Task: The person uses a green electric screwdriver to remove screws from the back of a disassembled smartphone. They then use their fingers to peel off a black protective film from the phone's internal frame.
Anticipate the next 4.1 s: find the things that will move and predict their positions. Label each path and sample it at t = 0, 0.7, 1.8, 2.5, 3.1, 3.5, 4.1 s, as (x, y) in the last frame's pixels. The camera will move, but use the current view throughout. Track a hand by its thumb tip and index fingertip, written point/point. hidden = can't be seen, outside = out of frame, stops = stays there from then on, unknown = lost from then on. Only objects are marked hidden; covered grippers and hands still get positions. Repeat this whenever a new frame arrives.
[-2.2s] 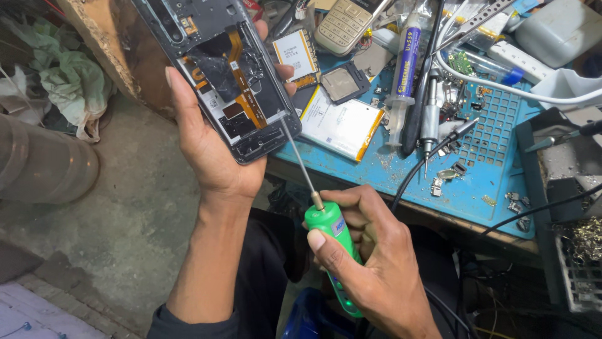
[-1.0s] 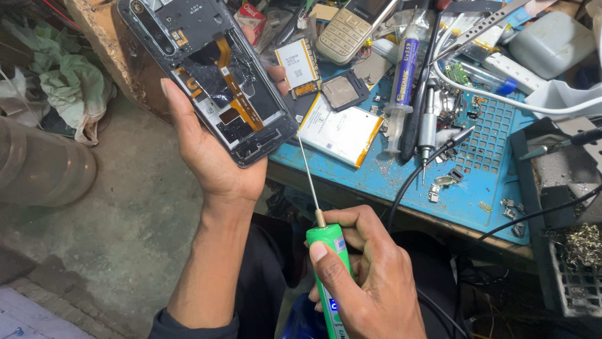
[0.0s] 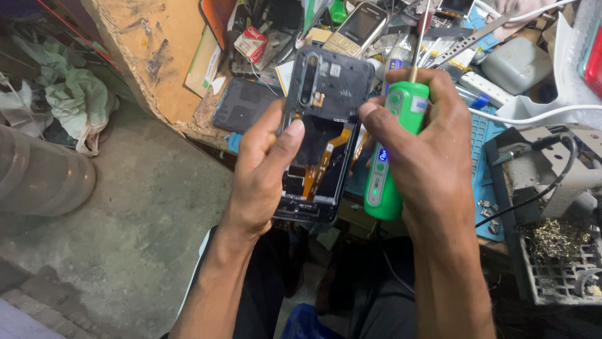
disassembled black smartphone: (318, 135) (340, 154) (335, 183) (321, 197) (328, 191) (332, 183) (324, 196)
green electric screwdriver: (395, 146) (395, 163) (390, 179) (380, 184) (386, 183) (396, 179) (384, 185)
black protective film: (318, 143) (332, 154) (337, 163) (323, 144) (330, 135) (338, 129) (327, 145)
left hand: (300, 123)/(320, 100) (329, 152)/(315, 131) (341, 163)/(335, 147) (313, 138)/(304, 125) (331, 157)/(313, 95) (277, 120)/(282, 124) (317, 128)/(298, 113)
right hand: (364, 111)/(388, 78) (373, 131)/(403, 98) (363, 147)/(382, 116) (347, 158)/(358, 117) (353, 154)/(373, 114) (367, 147)/(388, 108) (346, 163)/(364, 120)

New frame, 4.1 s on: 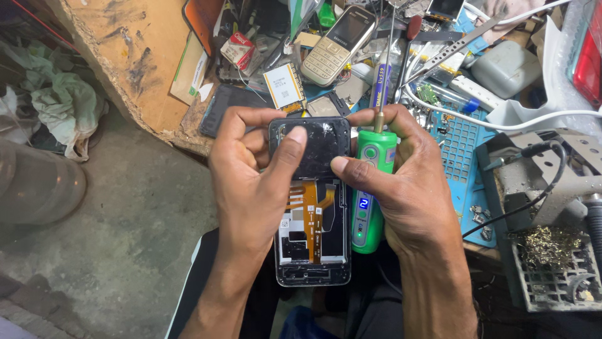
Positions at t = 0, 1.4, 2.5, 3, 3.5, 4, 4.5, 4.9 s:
disassembled black smartphone: (311, 200) (320, 203) (336, 180) (347, 171) (278, 128) (284, 146) (310, 157) (314, 157)
green electric screwdriver: (373, 188) (369, 187) (397, 178) (410, 176) (397, 187) (362, 204) (378, 207) (380, 206)
black protective film: (314, 148) (318, 155) (345, 126) (362, 118) (274, 99) (282, 126) (307, 137) (318, 155)
left hand: (303, 131)/(284, 115) (304, 132)/(292, 131) (316, 150)/(286, 106) (338, 176)/(338, 134) (280, 134)/(257, 100) (280, 131)/(266, 115) (252, 111)/(270, 116) (299, 131)/(289, 101)
right hand: (333, 166)/(353, 122) (327, 171)/(344, 127) (370, 150)/(395, 108) (388, 142)/(414, 103) (378, 132)/(384, 106) (318, 168)/(332, 140) (334, 180)/(341, 139) (335, 179)/(343, 137)

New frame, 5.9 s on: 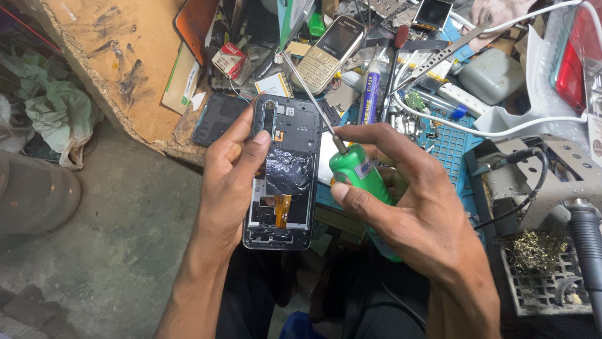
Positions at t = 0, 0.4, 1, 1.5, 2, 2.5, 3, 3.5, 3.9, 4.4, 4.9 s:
disassembled black smartphone: (282, 172) (287, 175) (271, 164) stops
green electric screwdriver: (372, 198) (371, 202) (370, 224) (363, 226) (359, 231) (365, 226) (362, 233) (362, 234) (361, 236) (361, 240) (356, 244)
black protective film: (288, 172) (291, 177) (276, 164) (277, 164) (276, 166) stops
left hand: (268, 133)/(274, 96) (267, 140)/(268, 94) (252, 125)/(235, 80) (254, 124)/(240, 81) (250, 125)/(246, 91) (252, 126)/(247, 97) (251, 126)/(249, 105) (251, 126)/(247, 104) (250, 127)/(247, 104) (252, 127)/(247, 105) (256, 113)/(250, 89)
right hand: (336, 192)/(337, 144) (330, 195)/(332, 144) (336, 199)/(331, 167) (333, 207)/(331, 168) (333, 210)/(327, 175) (335, 196)/(341, 180) (331, 204)/(337, 184) (330, 206)/(336, 184) (328, 205)/(333, 184) (326, 209)/(335, 189) (332, 216)/(339, 195)

